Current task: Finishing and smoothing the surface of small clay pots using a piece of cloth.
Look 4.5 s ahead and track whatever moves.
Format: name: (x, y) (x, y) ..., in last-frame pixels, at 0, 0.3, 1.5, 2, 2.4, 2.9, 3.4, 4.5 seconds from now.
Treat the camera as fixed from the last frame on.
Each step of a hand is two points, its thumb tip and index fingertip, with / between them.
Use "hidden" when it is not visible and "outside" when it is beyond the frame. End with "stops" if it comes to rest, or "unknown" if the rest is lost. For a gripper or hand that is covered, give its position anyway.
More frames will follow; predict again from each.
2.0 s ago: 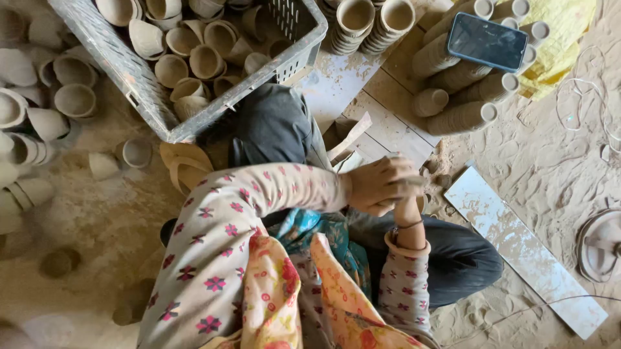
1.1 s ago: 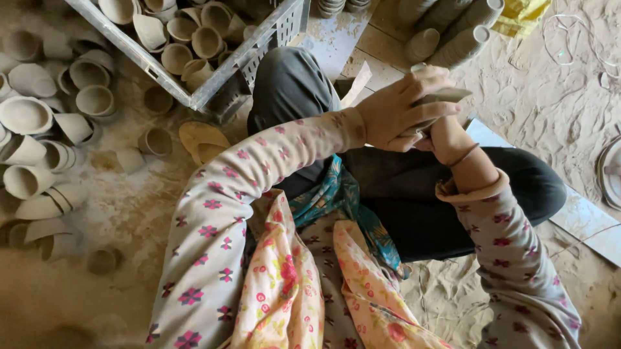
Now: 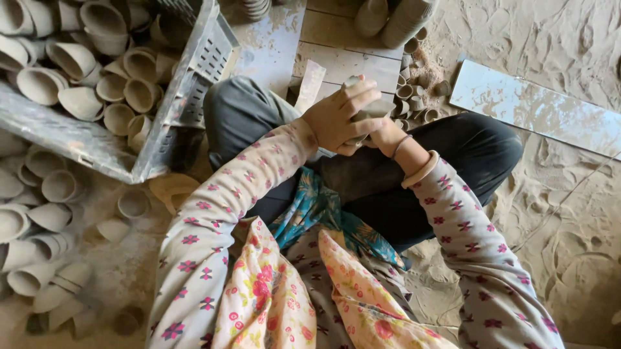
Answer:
small clay cup: (365, 134) (363, 139) hidden (355, 138) (343, 129) (349, 134) hidden hidden
grey smoothing cloth: (374, 109) (372, 109) (368, 123) (367, 123) (348, 101) (361, 116) (378, 132) (366, 137)
left hand: (362, 140)/(384, 118) (368, 141)/(386, 116) (371, 125)/(383, 107) (370, 130)/(382, 105) (353, 109)/(350, 92) (365, 122)/(370, 93) (367, 154)/(387, 142) (371, 138)/(384, 113)
right hand: (359, 141)/(349, 120) (354, 143)/(348, 119) (346, 138)/(340, 123) (344, 145)/(339, 133) (347, 129)/(347, 119) (352, 126)/(343, 129) (345, 141)/(337, 138) (354, 141)/(346, 136)

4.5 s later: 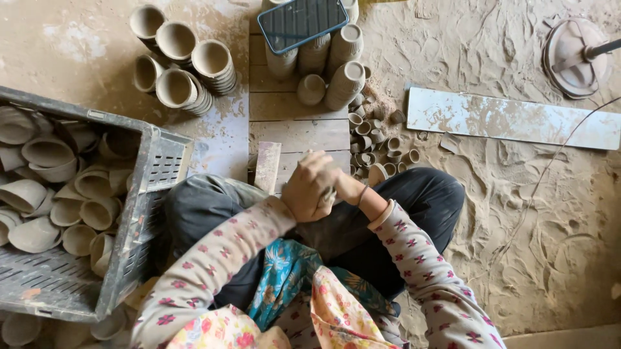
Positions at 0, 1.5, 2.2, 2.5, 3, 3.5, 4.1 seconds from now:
grey smoothing cloth: (326, 194) (325, 183) (324, 169) (327, 168) (314, 152) (355, 174) (339, 169)
left hand: (331, 192)/(336, 169) (329, 182)/(332, 158) (326, 173)/(325, 153) (333, 172)/(327, 144) (317, 161)/(317, 139) (345, 199)/(365, 177) (341, 188)/(343, 153)
right hand: (323, 181)/(314, 177) (321, 173)/(318, 163) (333, 168)/(328, 159) (334, 168)/(332, 160) (334, 153)/(326, 155) (337, 177)/(329, 164) (331, 168)/(325, 157)

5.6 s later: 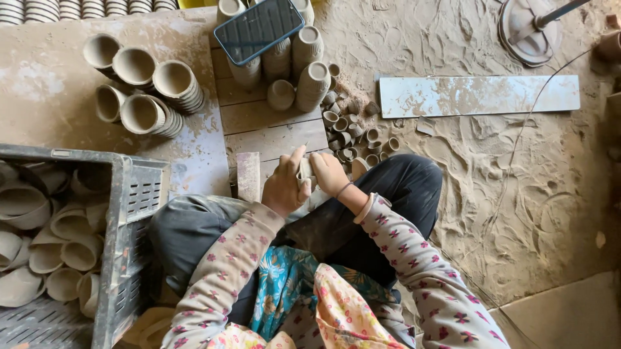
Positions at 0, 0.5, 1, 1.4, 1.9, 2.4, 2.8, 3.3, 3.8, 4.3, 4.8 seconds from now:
small clay cup: (308, 172) (306, 175) (319, 184) (319, 183) (315, 175) (303, 176) (313, 183) (310, 186) (305, 175) (308, 178) (302, 178)
grey smoothing cloth: (300, 173) (297, 169) (310, 187) (310, 188) (307, 179) (292, 161) (305, 186) (303, 189) (298, 175) (301, 179) (289, 157)
left hand: (310, 180)/(301, 148) (303, 177)/(293, 148) (320, 198)/(313, 158) (322, 200)/(317, 160) (317, 188)/(309, 152) (290, 169)/(288, 147) (317, 196)/(306, 154) (317, 197)/(307, 155) (309, 178)/(290, 143) (311, 185)/(298, 145) (287, 162)/(291, 148)
right hand: (311, 166)/(310, 159) (310, 159)/(306, 165) (312, 168)/(303, 178) (312, 170)/(302, 174) (314, 163)/(304, 164) (304, 155)/(300, 155) (308, 175)/(299, 167) (304, 167)/(295, 174) (307, 168)/(309, 166) (306, 169)/(299, 167) (304, 161)/(306, 165)

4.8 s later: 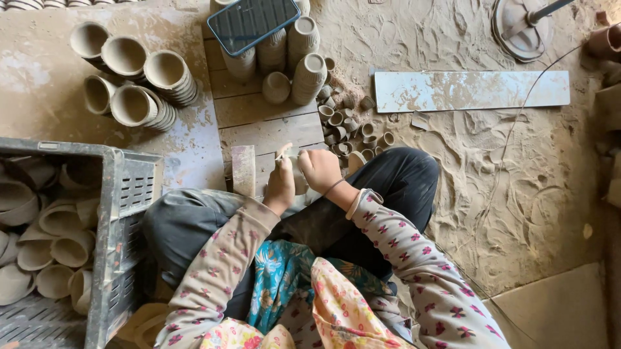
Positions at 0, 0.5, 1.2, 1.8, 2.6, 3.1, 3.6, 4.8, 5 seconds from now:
grey smoothing cloth: (286, 153) (299, 180) (285, 150) (303, 177) (297, 173) (300, 173) (285, 160) (285, 151) (298, 175)
left hand: (285, 158)/(289, 144) (311, 184)/(303, 143) (281, 154)/(288, 141) (314, 181)/(307, 141) (306, 172)/(296, 136) (310, 173)/(296, 136) (292, 163)/(279, 133) (288, 160)/(285, 139) (308, 175)/(296, 137)
right hand: (302, 158)/(303, 162) (305, 180)/(296, 164) (299, 152)/(303, 160) (305, 161)/(295, 159) (308, 170)/(301, 162) (308, 167)/(307, 159) (304, 156)/(302, 161) (304, 155)/(299, 157) (306, 165)/(301, 164)

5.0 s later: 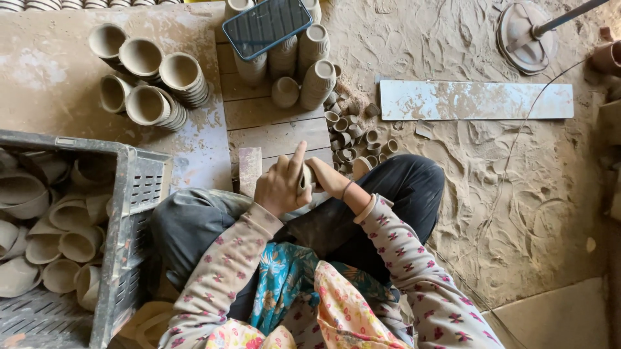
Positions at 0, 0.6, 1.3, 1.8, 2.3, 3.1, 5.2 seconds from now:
small clay cup: (308, 176) (300, 177) (305, 174) (305, 175) (298, 179) (334, 159) (319, 137)
grey smoothing cloth: (301, 180) (290, 158) (299, 170) (299, 174) (288, 163) (263, 160) hidden
left hand: (310, 181)/(300, 143) (286, 163)/(292, 152) (308, 172)/(296, 141) (308, 175)/(295, 142) (284, 160)/(294, 158) (247, 160)/(255, 156) (341, 161)/(342, 137)
right hand: (308, 170)/(302, 169) (305, 158)/(306, 166) (310, 169)/(310, 164) (308, 174)/(307, 166) (307, 164)/(302, 163) (338, 124)/(315, 151) (318, 164)/(327, 166)

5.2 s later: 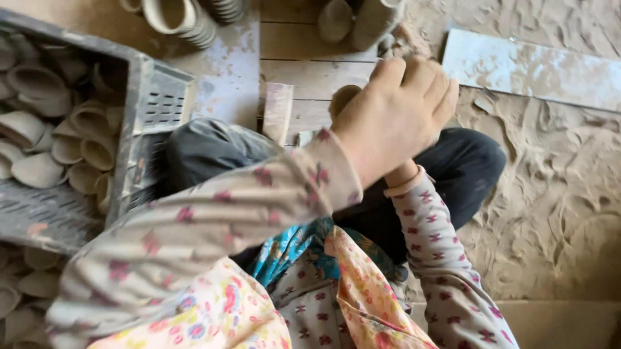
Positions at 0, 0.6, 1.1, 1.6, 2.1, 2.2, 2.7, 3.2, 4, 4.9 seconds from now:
small clay cup: (346, 102) (352, 122) (331, 135) (323, 135) (321, 133) (325, 139) (327, 131) (325, 130) (315, 140) (333, 135)
grey smoothing cloth: hidden hidden (324, 156) (304, 145) (303, 142) (309, 150) (304, 136) (304, 129) (296, 166) (322, 165)
left hand: (368, 136)/(375, 108) (335, 116)/(351, 76) (336, 171)/(343, 152) (320, 163)/(329, 139) (319, 161)/(328, 137) (328, 175)/(332, 147) (318, 160)/(328, 136) (310, 155)/(325, 132) (304, 164)/(315, 154) (327, 177)/(331, 155)
right hand: (339, 134)/(349, 137) (363, 85)/(339, 85) (345, 108)/(327, 116) (338, 108)/(326, 116) (338, 113)/(325, 120) (339, 113)/(324, 121) (341, 111)/(326, 116) (341, 110)/(325, 117) (309, 125)/(302, 113) (342, 116)/(325, 123)

